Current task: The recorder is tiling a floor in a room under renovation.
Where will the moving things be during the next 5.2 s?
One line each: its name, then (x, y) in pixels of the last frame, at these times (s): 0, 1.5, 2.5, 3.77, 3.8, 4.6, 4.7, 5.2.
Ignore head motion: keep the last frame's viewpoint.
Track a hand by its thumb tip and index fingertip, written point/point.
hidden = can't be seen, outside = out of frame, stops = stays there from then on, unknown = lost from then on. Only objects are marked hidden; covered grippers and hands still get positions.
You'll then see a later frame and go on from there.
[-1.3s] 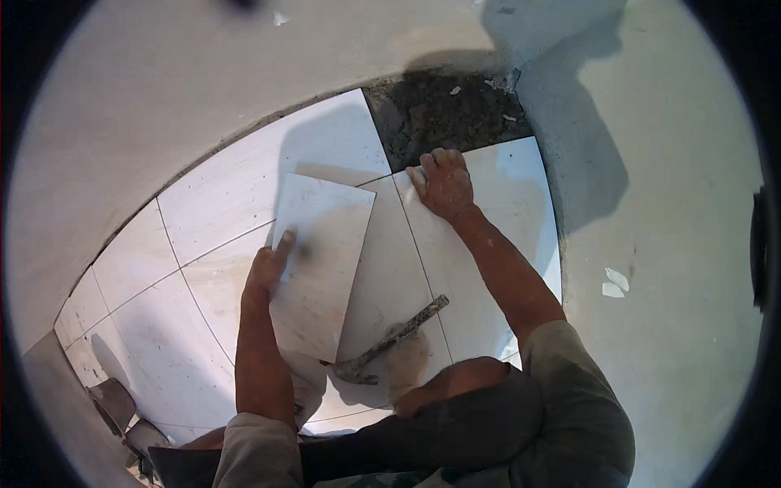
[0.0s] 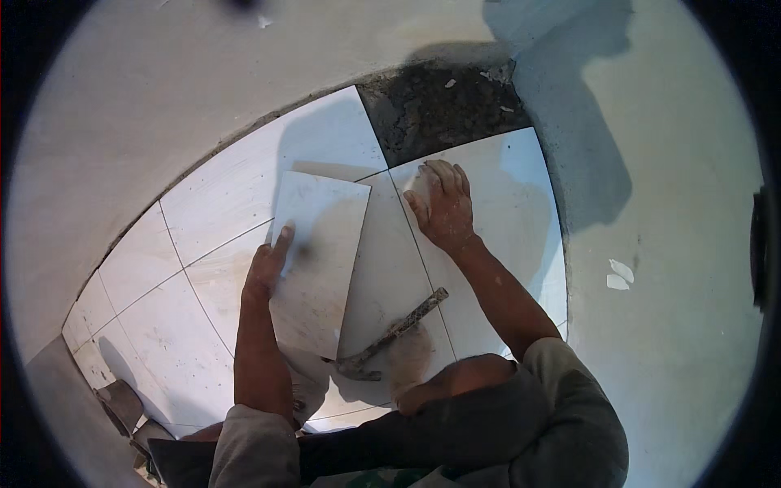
right hand: (410, 196)/(424, 170) (405, 172)/(419, 161) (361, 170)/(361, 143) (407, 174)/(414, 157) (406, 173)/(413, 157) (412, 162)/(426, 155) (413, 164)/(427, 156) (431, 183)/(436, 166)

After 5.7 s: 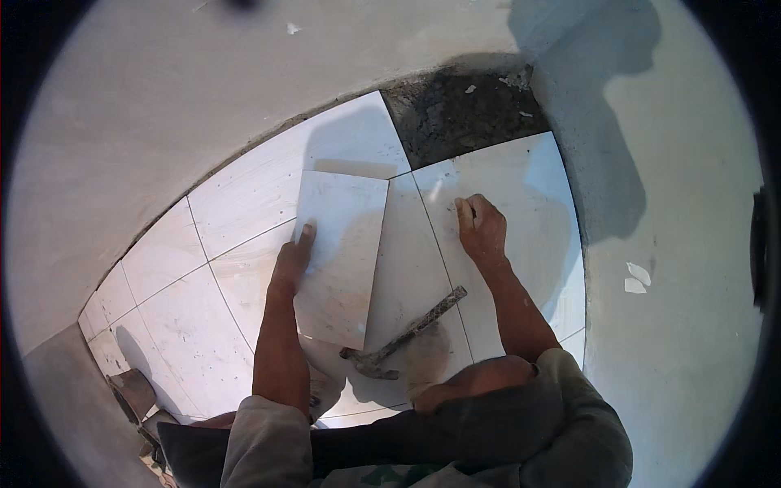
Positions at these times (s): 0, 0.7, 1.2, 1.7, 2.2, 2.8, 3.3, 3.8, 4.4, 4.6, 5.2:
white rectangular cut tile: (339, 254) (341, 254) (354, 239) (410, 189) (449, 191) (458, 125) (468, 111) (471, 115) (470, 116) (468, 118) (475, 113)
left hand: (311, 223)/(310, 235) (310, 221)/(313, 239) (315, 216)/(323, 232) (367, 188)/(379, 193) (346, 167)/(358, 185) (383, 123)/(386, 133) (398, 107)/(396, 128) (406, 113)/(390, 142) (406, 112)/(392, 143) (404, 114)/(390, 142) (407, 128)/(385, 139)
right hand: (463, 202)/(470, 212) (445, 219)/(453, 223) (456, 227)/(457, 224) (506, 234)/(488, 224) (540, 170)/(531, 171) (520, 143)/(500, 145) (513, 125)/(505, 137) (514, 127)/(510, 153) (510, 130)/(508, 148) (506, 136)/(511, 148) (498, 148)/(504, 154)

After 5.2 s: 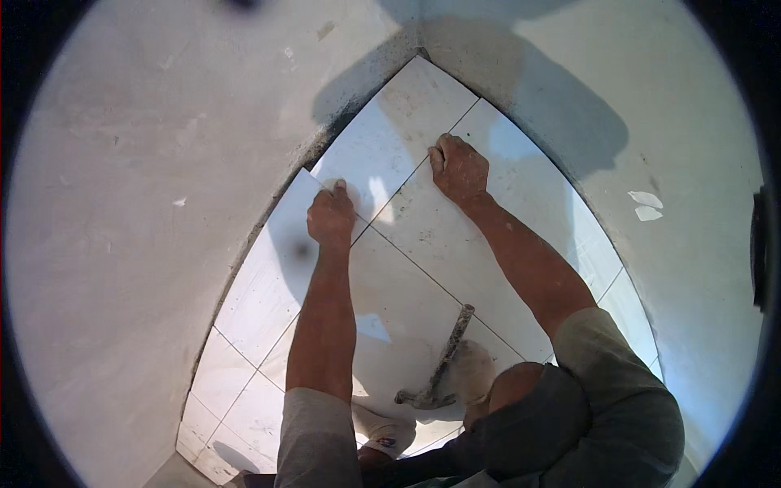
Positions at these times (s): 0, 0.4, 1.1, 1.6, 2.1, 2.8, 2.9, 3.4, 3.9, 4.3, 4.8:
left hand: (344, 183)/(333, 201) (369, 209)/(345, 206) (384, 224)/(369, 206) stops
right hand: (433, 149)/(443, 151) (432, 151)/(439, 149) (372, 131)/(369, 113) (372, 130)/(368, 113) (372, 132)/(368, 114) (390, 117)/(390, 110) (404, 123)/(404, 114) (473, 151)/(475, 131) (472, 154)/(473, 131) (468, 160)/(468, 140) (415, 135)/(411, 118)

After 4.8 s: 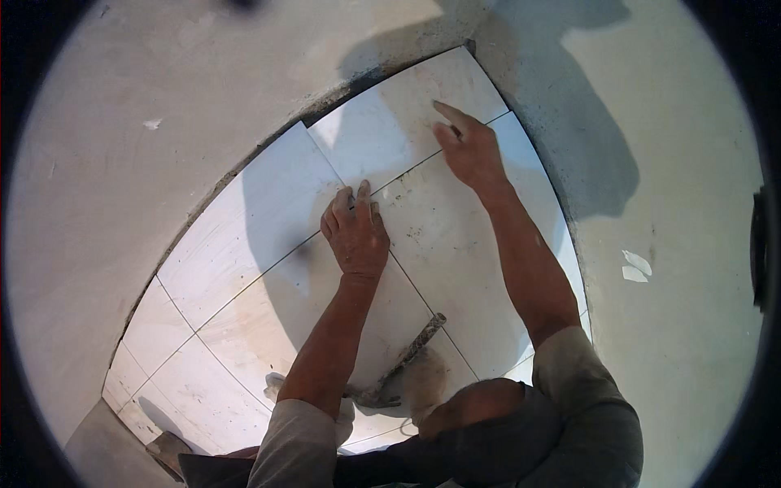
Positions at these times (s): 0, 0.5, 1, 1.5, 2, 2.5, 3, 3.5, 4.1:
right hand: (439, 126)/(440, 107) (392, 101)/(393, 83) (396, 103)/(396, 85) (394, 105)/(393, 86) (396, 105)/(395, 85) (395, 101)/(395, 83) (394, 100)/(394, 83) (392, 101)/(395, 82) (449, 168)/(458, 167)

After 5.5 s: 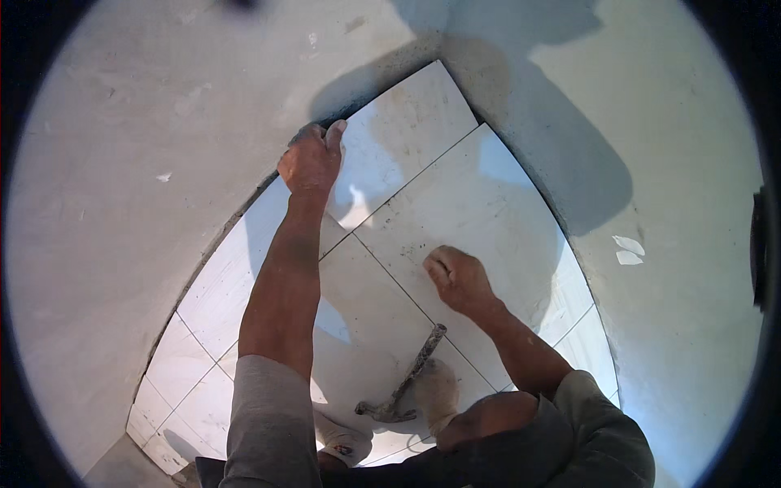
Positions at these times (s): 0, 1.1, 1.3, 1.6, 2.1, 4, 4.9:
white rectangular cut tile: (393, 140) (370, 314) (375, 313) (377, 284) (400, 251) (452, 279) hidden
left hand: (341, 124)/(320, 140) (324, 289)/(303, 290) (299, 282)/(291, 282) (300, 311)/(312, 314) (421, 356)/(403, 347) (340, 395)/(337, 389) outside
right hand: (430, 263)/(436, 264) (363, 277)/(379, 267) (369, 276)/(384, 265) (390, 248)/(408, 244) (436, 222)/(452, 226) (469, 254)/(494, 250) unknown

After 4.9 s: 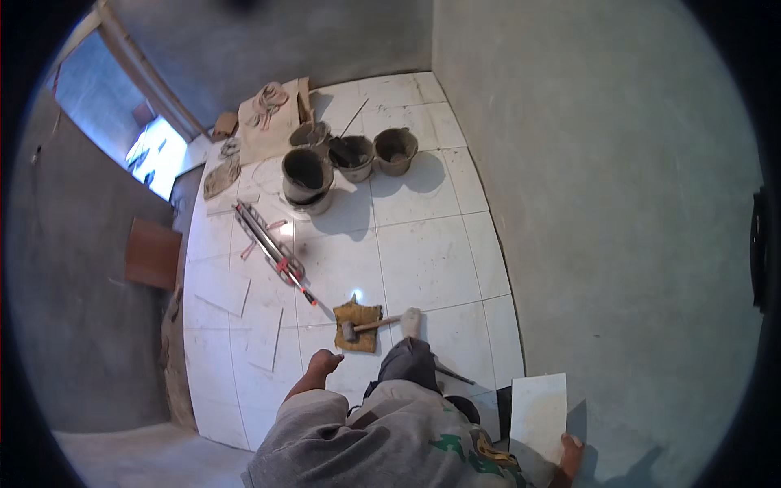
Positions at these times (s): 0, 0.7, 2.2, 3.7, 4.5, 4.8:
white rectangular cut tile: (538, 427) (516, 348) (424, 184) (252, 266) (222, 292) (225, 282)
left hand: (341, 358)/(332, 367) (346, 277)/(344, 287) (360, 328)/(372, 335) (254, 382)/(266, 382) (284, 361)/(288, 360) (283, 342)/(288, 340)
right hand: (563, 436)/(561, 441) (549, 355)/(555, 357) (433, 154)/(441, 153) (240, 242)/(245, 241) (223, 281)/(220, 278) (225, 273)/(222, 269)

